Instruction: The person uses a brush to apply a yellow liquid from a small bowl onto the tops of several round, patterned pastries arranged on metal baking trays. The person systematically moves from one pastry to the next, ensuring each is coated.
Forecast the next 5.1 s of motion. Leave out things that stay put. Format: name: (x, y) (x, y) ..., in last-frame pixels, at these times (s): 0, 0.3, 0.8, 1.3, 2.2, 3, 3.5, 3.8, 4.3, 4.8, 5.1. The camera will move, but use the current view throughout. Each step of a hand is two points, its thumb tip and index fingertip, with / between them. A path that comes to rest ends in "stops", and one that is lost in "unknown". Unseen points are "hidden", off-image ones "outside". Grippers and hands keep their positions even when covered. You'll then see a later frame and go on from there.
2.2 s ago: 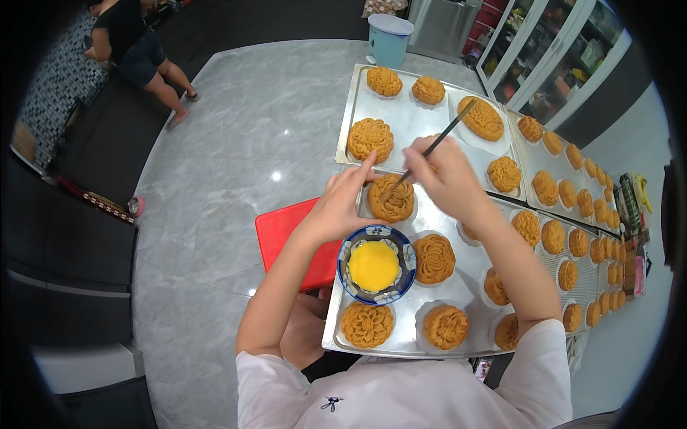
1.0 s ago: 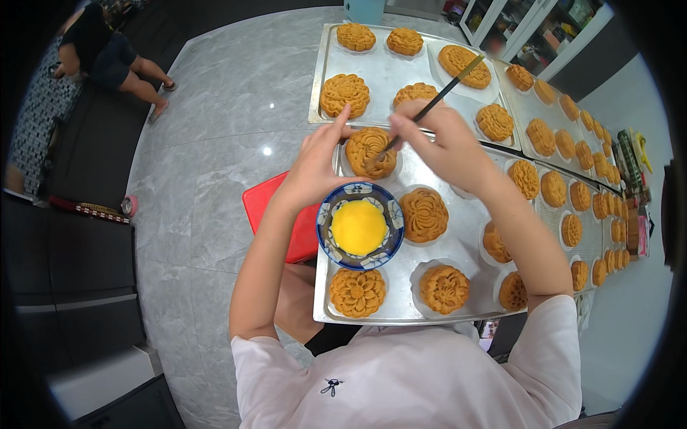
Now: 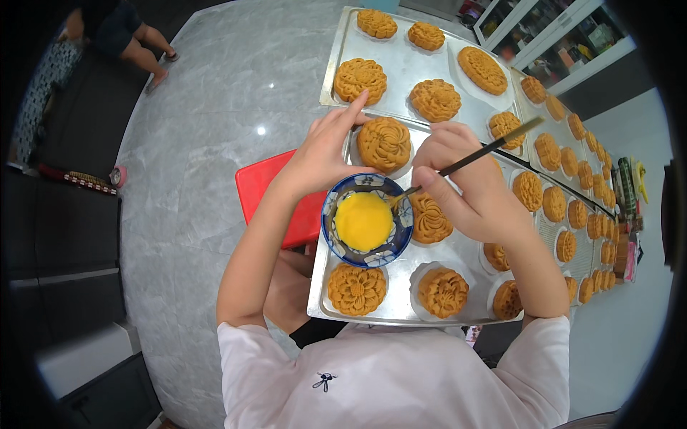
thin black pastry brush with gold tip: (465, 162) (486, 153) (440, 86) (417, 76) (455, 89) (439, 100) (447, 118) (473, 114) (467, 147) (493, 124) (482, 149)
left hand: (375, 177)/(366, 90) (378, 179)/(367, 91) (377, 182)/(370, 91) (377, 180)/(367, 88) (378, 180)/(354, 82) stops
right hand: (414, 178)/(422, 176) (451, 156)/(449, 169) (422, 75)/(419, 98) (391, 73)/(395, 89) (442, 73)/(442, 90) (387, 113)/(397, 119) (393, 130)/(395, 130) (424, 112)/(429, 112) (408, 154)/(408, 148) (440, 131)/(441, 130) (437, 148)/(440, 147)

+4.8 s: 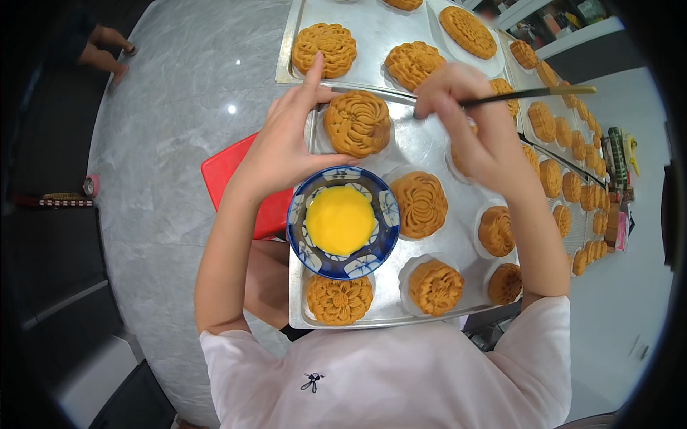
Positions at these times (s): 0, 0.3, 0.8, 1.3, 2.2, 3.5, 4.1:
thin black pastry brush with gold tip: (494, 99) (480, 129) (471, 56) (407, 46) (508, 121) (566, 256) (564, 253)
left hand: (354, 163)/(320, 54) (354, 164)/(320, 54) (353, 164)/(325, 54) (356, 163)/(322, 53) (347, 170)/(318, 57) (324, 162)/(343, 52) (320, 158)/(351, 55)
right hand: (427, 107)/(428, 105) (424, 129)/(428, 126) (413, 63)/(414, 70) (376, 45)/(374, 65) (465, 107)/(458, 113) (586, 268)/(573, 261) (585, 273)/(575, 264)

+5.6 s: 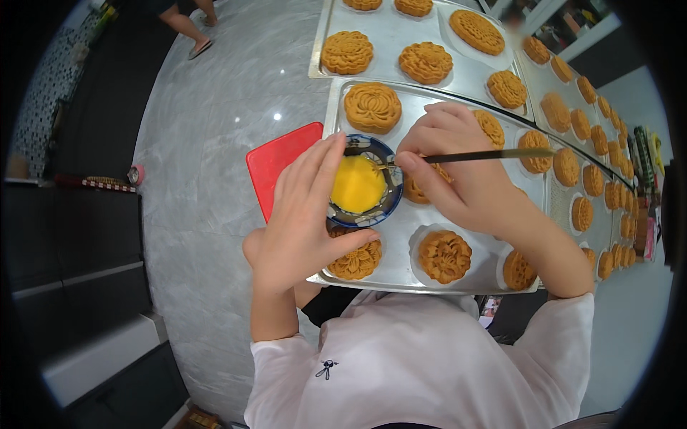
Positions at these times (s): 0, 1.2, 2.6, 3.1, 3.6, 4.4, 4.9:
thin black pastry brush with gold tip: (462, 157) (545, 127) (560, 149) (560, 168) (560, 178) (467, 140) (510, 119)
left hand: (369, 234)/(341, 136) (357, 209)/(339, 126) (356, 231)/(348, 130) (357, 221)/(350, 121) (354, 217)/(343, 114) (373, 220)/(361, 118) (372, 226)/(350, 122)
right hand: (405, 161)/(410, 156) (542, 115)/(530, 119) (528, 144)/(530, 141) (528, 155)/(527, 155) (528, 160)/(529, 158) (401, 157)/(413, 156) (499, 114)/(485, 125)

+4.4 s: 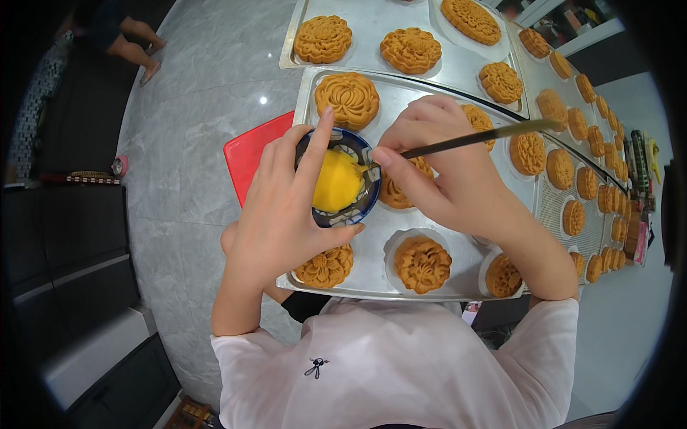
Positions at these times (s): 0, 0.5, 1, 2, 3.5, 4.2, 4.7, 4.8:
thin black pastry brush with gold tip: (456, 143) (509, 120) (564, 150) (556, 183) (557, 163) (563, 178) (550, 190) (569, 162)
left hand: (347, 223)/(333, 112) (346, 230)/(322, 115) (341, 238)/(310, 115) (331, 238)/(311, 119) (445, 222)/(460, 169) (435, 224)/(456, 169) stops
right hand: (376, 160)/(391, 158) (496, 113)/(479, 124) (539, 139)/(528, 144) (522, 163)/(519, 163) (529, 150)/(529, 148) (529, 164)/(529, 161) (513, 166)/(516, 161) (524, 148)/(527, 145)

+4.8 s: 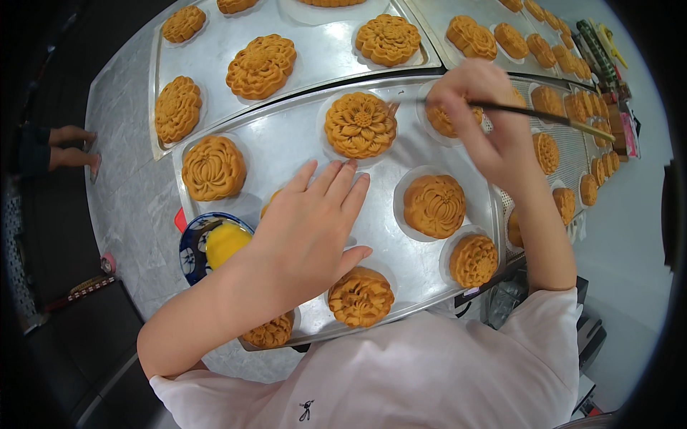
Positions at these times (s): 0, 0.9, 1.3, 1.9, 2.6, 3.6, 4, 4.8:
thin black pastry brush with gold tip: (505, 108) (472, 189) (467, 168) (462, 184) (464, 175) (536, 236) (526, 222) (533, 220)
left hand: (360, 248)/(361, 178) (359, 242)/(362, 176) (369, 239)/(363, 174) (366, 231)/(362, 172) (361, 235)/(359, 174) (220, 321)/(196, 301) (258, 280)/(193, 260) (267, 259)/(169, 214)
right hand: (432, 118)/(436, 111) (431, 170)/(429, 166) (443, 157)/(441, 156) (430, 172)/(429, 174) (434, 167)/(433, 162) (528, 219)/(524, 215) (524, 215)/(517, 211) (532, 209)/(518, 201)

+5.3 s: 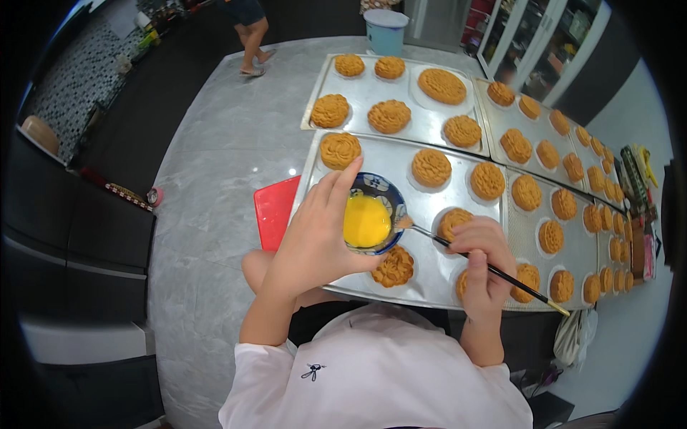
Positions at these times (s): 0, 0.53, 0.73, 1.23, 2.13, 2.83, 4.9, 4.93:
thin black pastry brush with gold tip: (483, 264) (495, 269) (503, 265) (510, 272) (534, 252) (510, 144) (493, 126) (488, 127)
small blue and white floral bowl: (365, 213) (408, 235) (406, 234) (408, 236) (377, 212) (368, 223) (383, 226) (382, 226)
left hand: (375, 254)/(356, 159) (411, 274)/(416, 184) (409, 274)/(414, 183) (409, 273)/(413, 183) (382, 256)/(363, 157) (377, 263)/(346, 168) (388, 266)/(376, 173) (388, 266)/(376, 173)
right hand: (463, 250)/(456, 247) (458, 247)/(458, 250) (470, 246)/(466, 251) (480, 250)/(474, 259) (542, 244)/(523, 239) (492, 133)/(479, 144) (465, 127)/(463, 133) (464, 127)/(461, 132)

